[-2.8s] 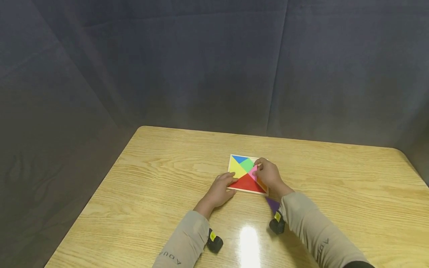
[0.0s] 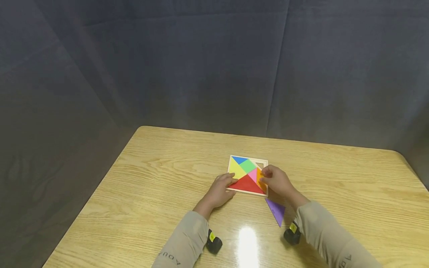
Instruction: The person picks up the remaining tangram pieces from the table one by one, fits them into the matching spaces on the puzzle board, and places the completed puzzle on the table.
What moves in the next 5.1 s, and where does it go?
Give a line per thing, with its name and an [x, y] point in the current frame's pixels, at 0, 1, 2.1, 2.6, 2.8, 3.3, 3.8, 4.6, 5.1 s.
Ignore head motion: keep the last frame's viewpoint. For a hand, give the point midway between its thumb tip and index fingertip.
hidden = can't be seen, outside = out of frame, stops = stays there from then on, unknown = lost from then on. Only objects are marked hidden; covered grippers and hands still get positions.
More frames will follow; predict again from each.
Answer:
purple triangle piece: [277, 211] [277, 211] [276, 210] [275, 210] [274, 210] [273, 210] [271, 209] [272, 209] [271, 200]

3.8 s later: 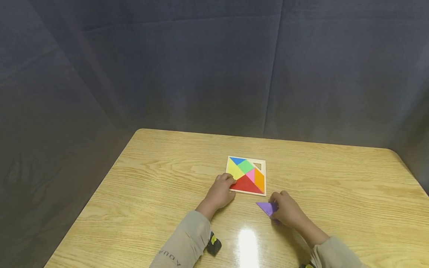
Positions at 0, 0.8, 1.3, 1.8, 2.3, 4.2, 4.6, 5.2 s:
purple triangle piece: [269, 208] [271, 208] [269, 199] [269, 188] [268, 182] [267, 167] [266, 166] [265, 164]
right hand: [269, 207] [272, 199] [270, 191] [271, 183] [271, 177] [270, 165] [269, 163] [268, 162]

